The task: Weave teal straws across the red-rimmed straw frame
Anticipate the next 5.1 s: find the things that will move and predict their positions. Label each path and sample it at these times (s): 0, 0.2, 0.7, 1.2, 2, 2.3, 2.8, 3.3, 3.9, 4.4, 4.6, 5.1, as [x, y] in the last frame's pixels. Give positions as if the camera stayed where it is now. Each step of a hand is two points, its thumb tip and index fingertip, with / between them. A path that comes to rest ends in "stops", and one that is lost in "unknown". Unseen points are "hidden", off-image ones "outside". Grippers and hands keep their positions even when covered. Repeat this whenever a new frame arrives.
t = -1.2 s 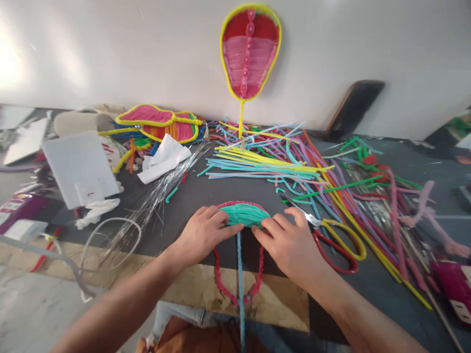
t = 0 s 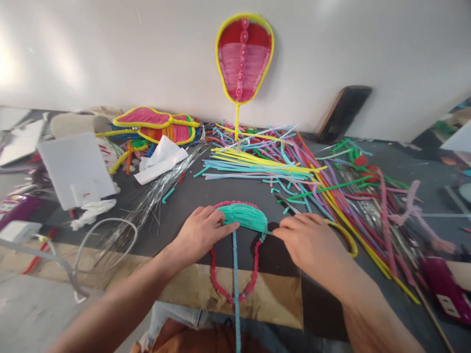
red-rimmed straw frame with teal weave: [235, 243] [236, 243] [234, 244] [233, 245] [233, 245] [233, 245] [234, 244] [235, 244] [235, 244] [234, 241] [234, 237] [239, 233]
left hand: [221, 226]/[238, 224] [222, 227]/[238, 225] [217, 223]/[224, 224] [197, 226]/[200, 227] [195, 230]/[201, 228] [203, 240]/[217, 228] [226, 254]/[232, 227] [233, 260]/[237, 228] [239, 224]/[238, 222] [235, 219]/[240, 192] [234, 217]/[238, 190] [237, 215]/[240, 190]
right hand: [287, 234]/[279, 238] [281, 222]/[269, 214] [241, 243]/[234, 227] [239, 244]/[233, 229] [240, 243]/[233, 228] [240, 244]/[232, 228] [248, 239]/[234, 227] [256, 239]/[246, 229] [266, 230]/[267, 225] [265, 229]/[262, 222] [266, 224]/[260, 215] [273, 221]/[265, 211]

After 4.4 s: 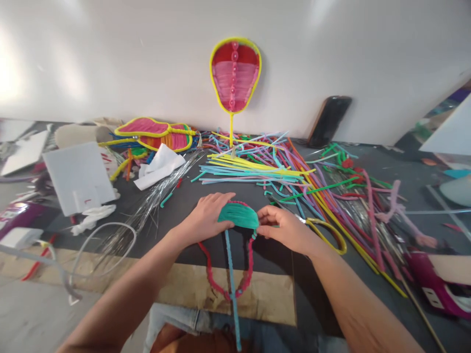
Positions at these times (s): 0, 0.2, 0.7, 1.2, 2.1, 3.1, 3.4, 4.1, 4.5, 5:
red-rimmed straw frame with teal weave: [230, 241] [229, 237] [233, 233] [236, 235] [230, 228] [233, 227] [232, 225] [232, 224] [230, 223] [233, 225]
left hand: [231, 221]/[235, 195] [229, 219]/[232, 193] [231, 216]/[234, 193] [234, 219]/[237, 194] [227, 209]/[228, 188] [229, 209]/[228, 188] [228, 208]/[226, 186] [226, 205]/[225, 185] [224, 204]/[223, 183] [227, 207]/[227, 186]
right hand: [258, 229]/[255, 222] [258, 223]/[253, 216] [264, 220]/[257, 211] [262, 223]/[258, 217] [253, 223]/[250, 217] [254, 220]/[256, 202] [264, 209]/[256, 209] [260, 209]/[252, 212] [251, 221]/[248, 214] [249, 225]/[263, 197]

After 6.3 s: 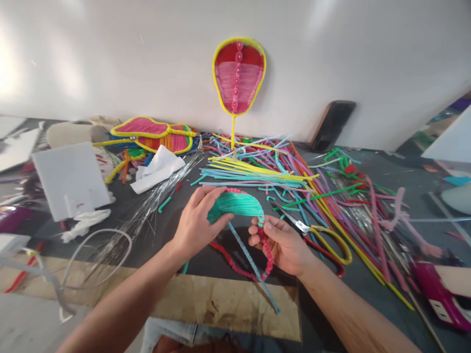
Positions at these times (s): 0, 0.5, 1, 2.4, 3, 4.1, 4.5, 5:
red-rimmed straw frame with teal weave: [236, 231] [238, 233] [237, 235] [258, 253] [258, 251] [254, 253] stops
left hand: [228, 212]/[226, 188] [230, 215]/[229, 193] [233, 217]/[232, 194] [237, 215]/[244, 217] [238, 215]/[234, 217] [234, 214]/[232, 207] [238, 217]/[236, 207] [239, 215]/[234, 218]
right hand: [266, 224]/[257, 223] [264, 233]/[260, 239] [279, 210]/[257, 210] [272, 216]/[268, 204] [266, 221]/[262, 215] [260, 230]/[264, 201] [252, 235]/[256, 208] [253, 234]/[257, 210]

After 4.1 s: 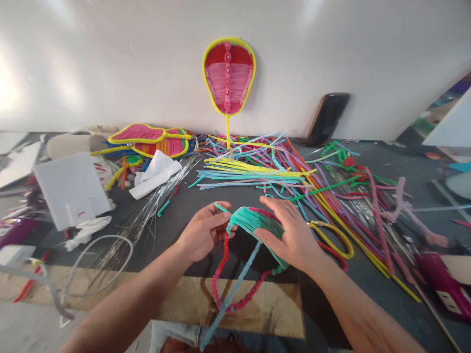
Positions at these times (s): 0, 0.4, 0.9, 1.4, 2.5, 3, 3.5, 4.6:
red-rimmed straw frame with teal weave: [252, 252] [253, 254] [253, 255] [254, 253] [252, 257] [251, 258] [250, 258] [264, 289]
left hand: [231, 214]/[229, 207] [234, 218]/[233, 207] [236, 215]/[231, 219] [240, 227]/[238, 219] [238, 225]/[233, 227] [235, 226]/[228, 226] [239, 226]/[230, 225] [255, 251]/[248, 247]
right hand: [257, 229]/[260, 200] [250, 234]/[252, 207] [250, 233]/[253, 209] [253, 231]/[253, 208] [266, 221]/[254, 209] [267, 216]/[257, 207] [256, 232]/[254, 209] [257, 241]/[253, 245]

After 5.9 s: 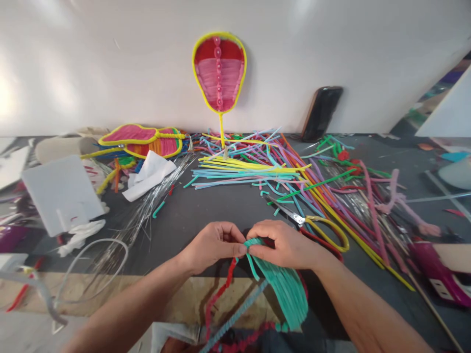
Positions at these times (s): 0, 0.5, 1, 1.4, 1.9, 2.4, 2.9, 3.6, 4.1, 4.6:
red-rimmed straw frame with teal weave: [260, 289] [253, 282] [251, 266] [257, 281] [259, 285] [257, 282] [250, 273] [252, 279] [250, 276] [250, 274]
left hand: [250, 249]/[243, 245] [246, 243]/[240, 241] [238, 230]/[231, 228] [249, 245]/[240, 239] [249, 248]/[243, 242] [247, 244]/[243, 240] [240, 231]/[237, 230] [247, 244]/[247, 248] [248, 248]/[245, 231] [242, 237]/[243, 234]
right hand: [251, 247]/[247, 247] [254, 236]/[251, 240] [258, 219]/[250, 229] [248, 240]/[252, 245] [249, 244]/[250, 246] [249, 243]/[246, 245] [250, 239]/[239, 240] [253, 234]/[243, 243] [251, 230]/[244, 222] [247, 239]/[241, 216]

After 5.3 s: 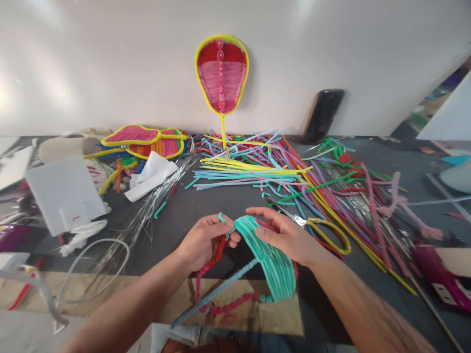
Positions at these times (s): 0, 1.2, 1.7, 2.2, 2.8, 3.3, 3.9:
red-rimmed straw frame with teal weave: [249, 264] [238, 218] [241, 224] [240, 229] [239, 235] [241, 241] [238, 249]
left hand: [235, 223]/[234, 229] [205, 196]/[204, 204] [203, 192]/[210, 203] [209, 204]/[204, 213] [211, 204]/[205, 214] [216, 208]/[210, 217] [220, 212]/[216, 219]
right hand: [254, 231]/[246, 214] [277, 198]/[268, 204] [273, 201]/[268, 207] [269, 204]/[265, 211] [268, 207]/[262, 212] [272, 201]/[263, 208] [260, 216]/[255, 219]

